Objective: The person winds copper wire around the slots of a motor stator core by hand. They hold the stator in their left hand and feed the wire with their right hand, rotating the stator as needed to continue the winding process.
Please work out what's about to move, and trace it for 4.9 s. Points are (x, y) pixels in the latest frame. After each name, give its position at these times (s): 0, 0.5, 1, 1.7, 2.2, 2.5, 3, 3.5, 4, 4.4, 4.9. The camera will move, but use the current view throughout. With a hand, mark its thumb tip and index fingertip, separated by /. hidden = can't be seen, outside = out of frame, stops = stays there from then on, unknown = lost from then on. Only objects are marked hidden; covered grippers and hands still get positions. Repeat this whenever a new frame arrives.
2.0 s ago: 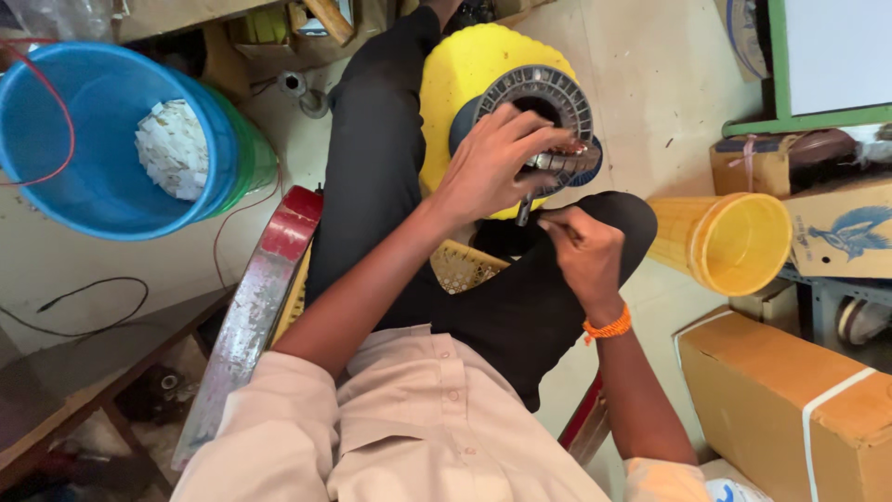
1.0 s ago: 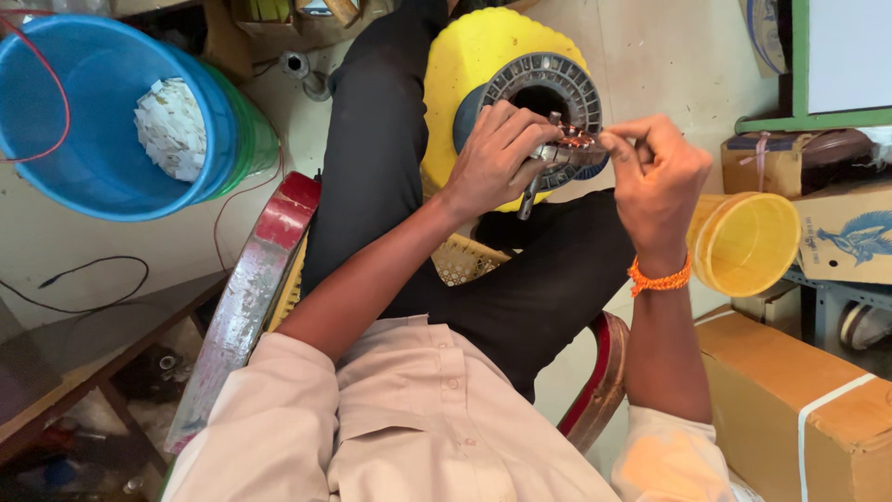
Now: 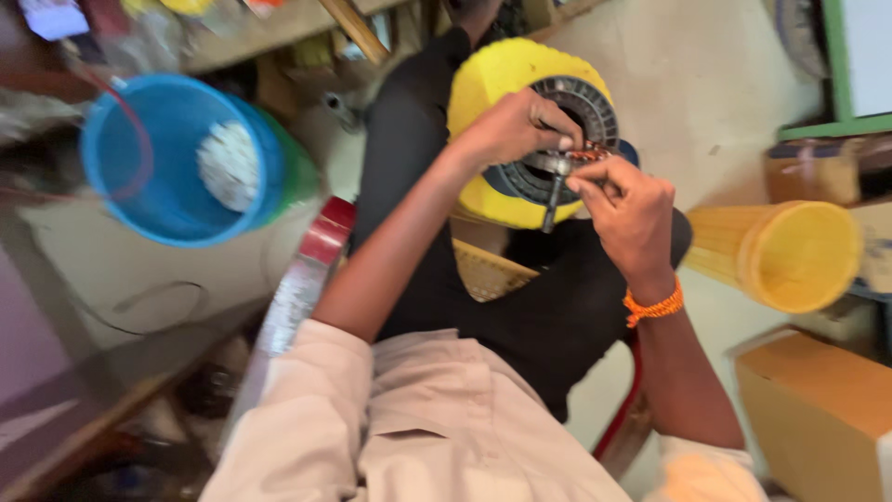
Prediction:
metal stator core with shaft and copper windings: (569, 162) (546, 164) (542, 169) (539, 160) (538, 160) (540, 159) (554, 166) (547, 164) (545, 172) (566, 162) (554, 162)
left hand: (566, 147)/(575, 140) (533, 176)/(543, 141) (530, 179)/(536, 151) (551, 139)/(556, 136) (530, 150)/(538, 144) (529, 148)/(536, 144) (537, 178)/(550, 146) (530, 179)/(545, 150) (523, 180)/(546, 155) (570, 155)/(564, 138) (587, 120)/(588, 120)
right hand: (575, 182)/(584, 178) (548, 221)/(543, 215) (579, 177)/(588, 177) (557, 109)/(571, 113) (537, 192)/(544, 189) (529, 210)/(535, 211) (589, 227)/(596, 222) (588, 138)/(604, 144) (582, 132)/(597, 137) (612, 105)/(639, 113) (593, 163)/(613, 143)

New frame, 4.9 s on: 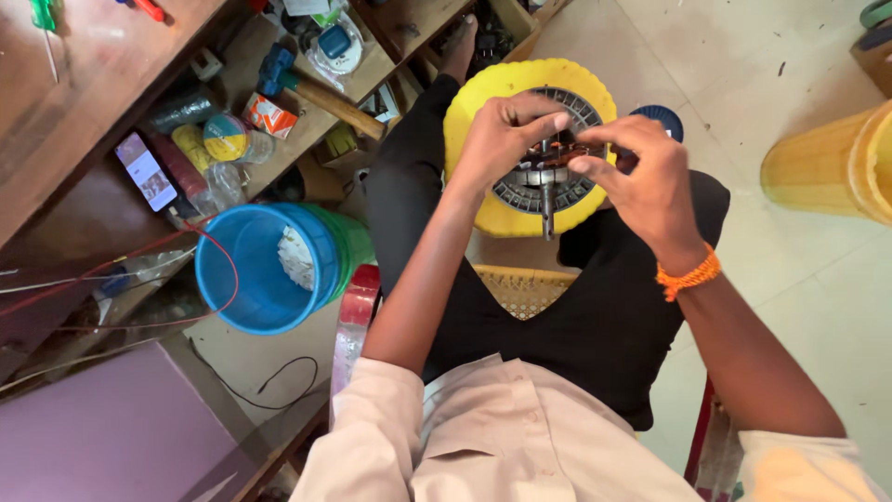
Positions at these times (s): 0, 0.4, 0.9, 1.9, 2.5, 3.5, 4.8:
metal stator core with shaft and copper windings: (546, 167) (546, 168) (559, 167) (557, 163) (572, 170) (579, 158) (565, 163)
left hand: (562, 118)/(565, 117) (542, 105)/(542, 99) (568, 151)/(580, 136) (553, 129)/(557, 122) (573, 186)/(563, 154) (569, 126)/(575, 109) (550, 150)/(565, 146)
right hand: (568, 162)/(586, 135) (557, 135)/(558, 132) (569, 125)/(572, 125) (582, 225)/(582, 226) (652, 129)/(644, 131) (591, 57)/(582, 73) (620, 199)/(601, 223)

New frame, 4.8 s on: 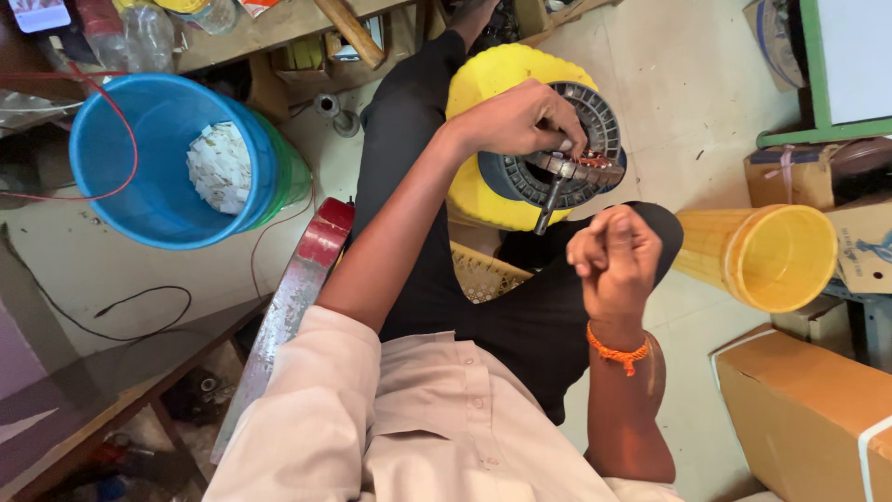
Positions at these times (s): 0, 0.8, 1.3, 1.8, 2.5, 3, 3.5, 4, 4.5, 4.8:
left hand: (565, 149)/(580, 150) (572, 188)/(591, 150) (567, 187)/(581, 156) (573, 183)/(586, 153) (596, 153)/(579, 121) (564, 152)/(577, 143) (564, 151)/(575, 145) (564, 151)/(577, 144) (579, 155)/(582, 142) (579, 189)/(593, 145)
right hand: (628, 216)/(596, 232) (648, 236)/(627, 250) (743, 121)/(703, 146) (723, 99)/(693, 132) (688, 29)/(667, 48) (665, 129)/(637, 149) (633, 173)/(603, 192) (644, 178)/(614, 193) (571, 213)/(560, 234) (651, 214)/(626, 234)

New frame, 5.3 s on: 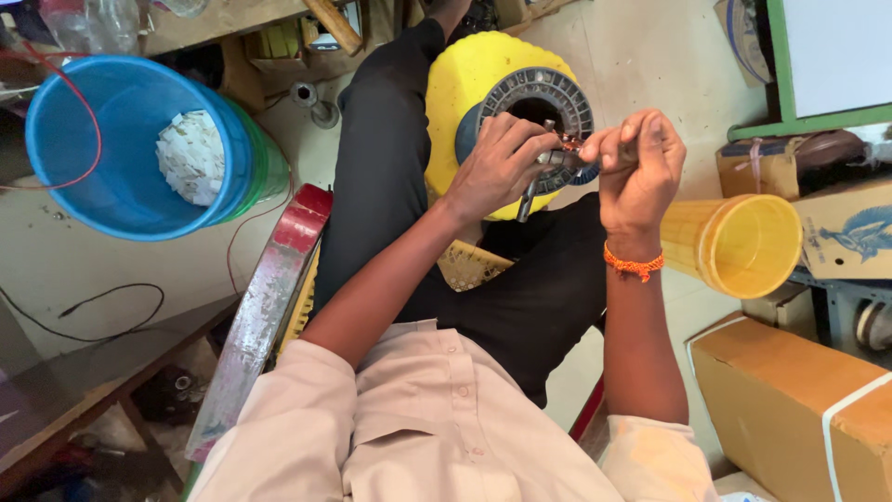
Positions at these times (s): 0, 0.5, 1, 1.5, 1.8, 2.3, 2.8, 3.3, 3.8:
left hand: (547, 169)/(556, 138) (562, 177)/(552, 136) (571, 129)/(572, 123) (551, 133)/(560, 120) (547, 135)/(560, 126) (554, 168)/(565, 131) (546, 168)/(551, 136) (547, 172)/(555, 139) (574, 133)/(556, 93)
right hand: (663, 115)/(632, 138) (643, 57)/(619, 86) (679, 62)/(650, 90) (608, 154)/(584, 176) (596, 187)/(573, 207) (617, 213)/(596, 230) (684, 182)/(660, 201) (715, 62)/(694, 81) outside

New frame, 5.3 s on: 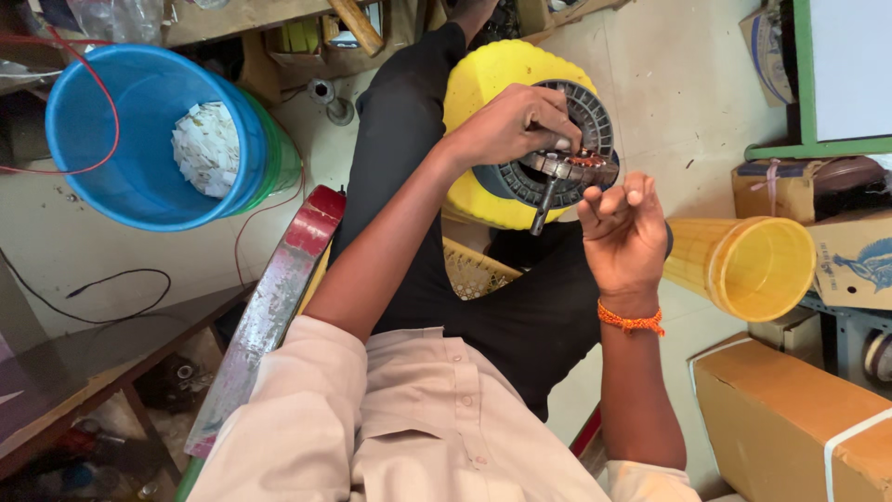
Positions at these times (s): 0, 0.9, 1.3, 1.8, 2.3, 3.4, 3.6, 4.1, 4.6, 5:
left hand: (563, 149)/(576, 141) (562, 152)/(577, 146) (564, 204)/(589, 145) (563, 188)/(575, 154) (564, 187)/(573, 152) (569, 151)/(586, 141) (559, 147)/(573, 143) (564, 149)/(573, 147) (572, 205)/(590, 150) (563, 190)/(572, 160)
right hand: (655, 183)/(635, 201) (610, 202)/(589, 222) (603, 230)/(586, 246) (702, 154)/(671, 178) (720, 125)/(690, 159) (679, 98)/(651, 130) (656, 159)/(628, 187) (654, 194)/(630, 221) (602, 236)/(582, 254) (724, 181)/(689, 198)

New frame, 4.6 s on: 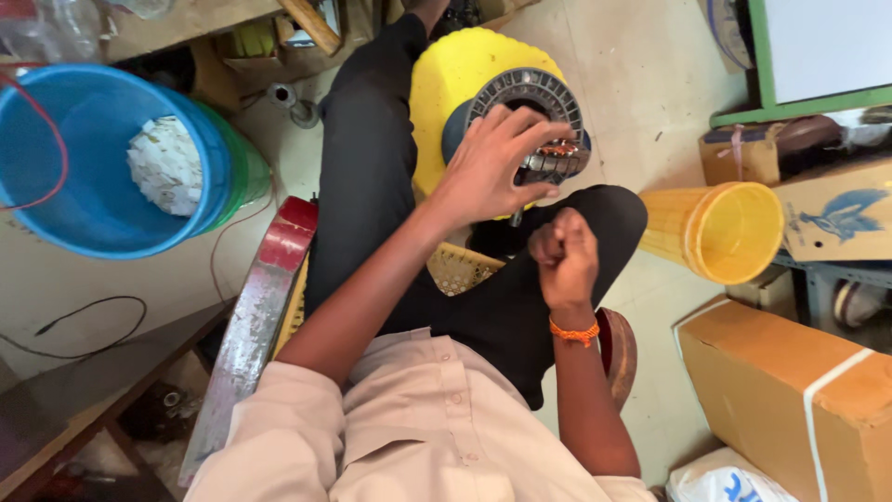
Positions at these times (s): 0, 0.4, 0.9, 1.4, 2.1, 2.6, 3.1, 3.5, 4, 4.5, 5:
left hand: (548, 193)/(560, 136) (538, 178)/(543, 147) (535, 174)/(545, 142) (550, 128)/(553, 116) (528, 140)/(541, 136) (537, 174)/(553, 128) (534, 172)/(540, 139) (534, 174)/(540, 141) (539, 174)/(539, 141) (541, 174)/(540, 141) (555, 127)/(553, 114)
right hand: (580, 220)/(562, 239) (692, 156)/(660, 176) (665, 38)/(635, 64) (627, 32)/(602, 71) (590, 169)/(570, 196) (611, 197)/(591, 219) (656, 119)/(628, 144) (679, 110)/(650, 148) (667, 110)/(640, 149) (679, 65)/(649, 106) (618, 41)/(598, 82)

